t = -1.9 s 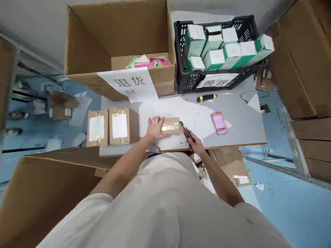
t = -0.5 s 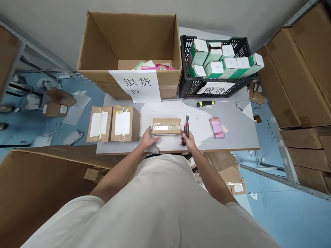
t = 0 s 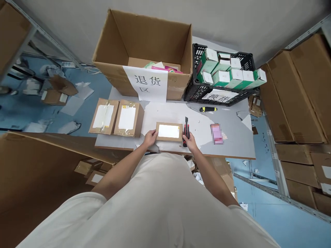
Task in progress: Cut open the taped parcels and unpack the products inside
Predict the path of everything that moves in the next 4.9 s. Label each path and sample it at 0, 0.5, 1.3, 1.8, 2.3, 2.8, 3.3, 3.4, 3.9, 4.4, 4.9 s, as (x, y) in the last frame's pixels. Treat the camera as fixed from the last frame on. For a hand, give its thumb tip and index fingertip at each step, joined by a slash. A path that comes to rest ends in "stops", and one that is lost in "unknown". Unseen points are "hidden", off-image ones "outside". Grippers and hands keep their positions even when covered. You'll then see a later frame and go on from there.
red and black utility knife: (186, 132) (186, 137) (172, 130) (169, 129) (193, 132) (193, 137) stops
left hand: (157, 132)/(158, 131) (159, 141)/(157, 138) (165, 138)/(169, 137) (164, 137)/(169, 136) (164, 137)/(169, 136) (170, 140)/(170, 122) stops
right hand: (183, 135)/(184, 132) (183, 141)/(184, 139) (174, 134)/(171, 127) (176, 130)/(168, 127) (202, 135)/(194, 131) (194, 140)/(192, 135) stops

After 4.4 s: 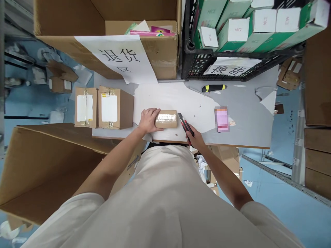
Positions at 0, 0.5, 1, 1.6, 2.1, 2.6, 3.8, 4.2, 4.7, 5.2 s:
small taped cardboard box: (164, 119) (164, 119) (164, 118) (158, 117) (158, 115) (159, 117) (160, 117) (157, 116) (156, 116) (156, 113)
red and black utility knife: (186, 125) (182, 128) (188, 138) (153, 124) (157, 132) (168, 134) (185, 137) (183, 125) (163, 140) (163, 140)
left hand: (162, 130)/(160, 110) (163, 129)/(160, 111) (164, 128)/(159, 109) (151, 124)/(149, 116) (152, 111)/(150, 105) (157, 126)/(156, 107) (160, 126)/(157, 107) (155, 130)/(155, 116) (153, 133)/(156, 122) (151, 132)/(154, 121)
right hand: (187, 131)/(186, 123) (185, 133)/(185, 125) (191, 141)/(193, 133) (171, 117)/(174, 114) (175, 126)/(177, 125) (178, 134)/(184, 124) (192, 138)/(197, 129) (189, 130)/(192, 121) (165, 119)/(165, 107) (170, 104)/(172, 100)

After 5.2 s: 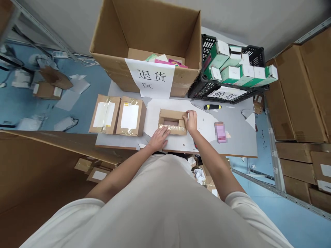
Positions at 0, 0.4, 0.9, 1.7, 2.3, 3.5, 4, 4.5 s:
small taped cardboard box: (172, 123) (172, 126) (172, 126) (175, 125) (172, 127) (170, 124) (170, 122) (173, 131)
white foam wrapping sheet: hidden hidden (173, 126) (173, 126) (173, 126) hidden (176, 121) (188, 130)
left hand: (166, 140)/(170, 130) (160, 133)/(163, 117) (160, 132)/(163, 119) (172, 130)/(168, 124) (167, 135)/(157, 117) (166, 134)/(163, 122) (167, 132)/(162, 118) (186, 135)/(184, 121)
right hand: (185, 116)/(185, 113) (183, 133)/(182, 125) (184, 135)/(181, 135) (182, 128)/(181, 124) (186, 130)/(182, 125) unknown

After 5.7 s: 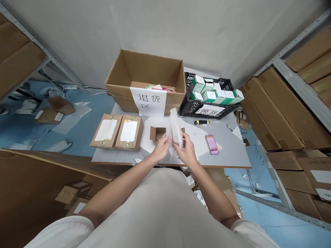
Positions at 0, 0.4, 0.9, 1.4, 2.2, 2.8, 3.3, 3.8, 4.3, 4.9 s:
white foam wrapping sheet: (175, 131) (175, 134) (188, 125) (179, 111) (158, 74) (150, 118) stops
peach illustrated booklet: (176, 130) (184, 135) (177, 132) (180, 127) (199, 129) (178, 130) (176, 130) (176, 129) (183, 135) (173, 125)
right hand: (174, 144)/(178, 134) (196, 137)/(196, 132) (199, 130)/(201, 126) (185, 129)/(181, 127) (204, 131)/(201, 129) (190, 126)/(188, 118) (186, 119)/(185, 117) (189, 116)/(187, 116) (181, 121)/(177, 120) (184, 112)/(181, 112)

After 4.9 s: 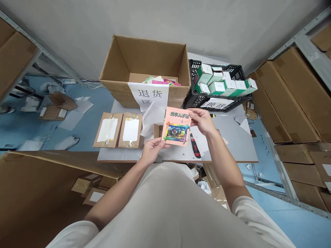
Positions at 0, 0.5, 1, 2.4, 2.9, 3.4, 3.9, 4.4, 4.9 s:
small taped cardboard box: (162, 132) (162, 132) hidden (233, 159) (243, 216) (235, 222) (216, 212) hidden hidden
white foam wrapping sheet: (151, 118) (151, 118) hidden (187, 138) (200, 165) (196, 170) (192, 174) stops
peach illustrated booklet: (177, 127) (176, 76) hidden hidden hidden hidden hidden hidden hidden
left hand: (166, 142)/(167, 140) (159, 141)/(150, 129) unknown
right hand: (189, 113)/(186, 111) (189, 77)/(190, 79) (192, 91)/(194, 89) (221, 172)/(222, 173) (235, 224)/(228, 222) (232, 246)/(236, 246) (232, 202)/(228, 199) (163, 131)/(163, 119) (141, 120)/(140, 115)

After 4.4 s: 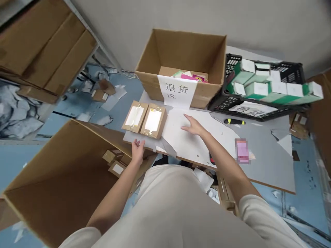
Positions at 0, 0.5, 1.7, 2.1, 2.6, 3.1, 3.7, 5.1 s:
taped cardboard parcel with white and yellow labels: (154, 121) (156, 123) (190, 138) (189, 135) (187, 132) (188, 132) (187, 134) (188, 137)
left hand: (145, 139)/(139, 137) (150, 133)/(148, 131) (177, 145)/(174, 132) (174, 142)/(172, 133) (176, 143)/(171, 128) (173, 143)/(172, 134) (173, 144)/(172, 136) (172, 140)/(172, 134)
right hand: (183, 128)/(185, 116) (164, 113)/(164, 108) (200, 155)/(204, 145) (200, 151)/(205, 142) (196, 147)/(203, 136) (196, 149)/(202, 139) (198, 148)/(202, 141) (201, 149)/(201, 143)

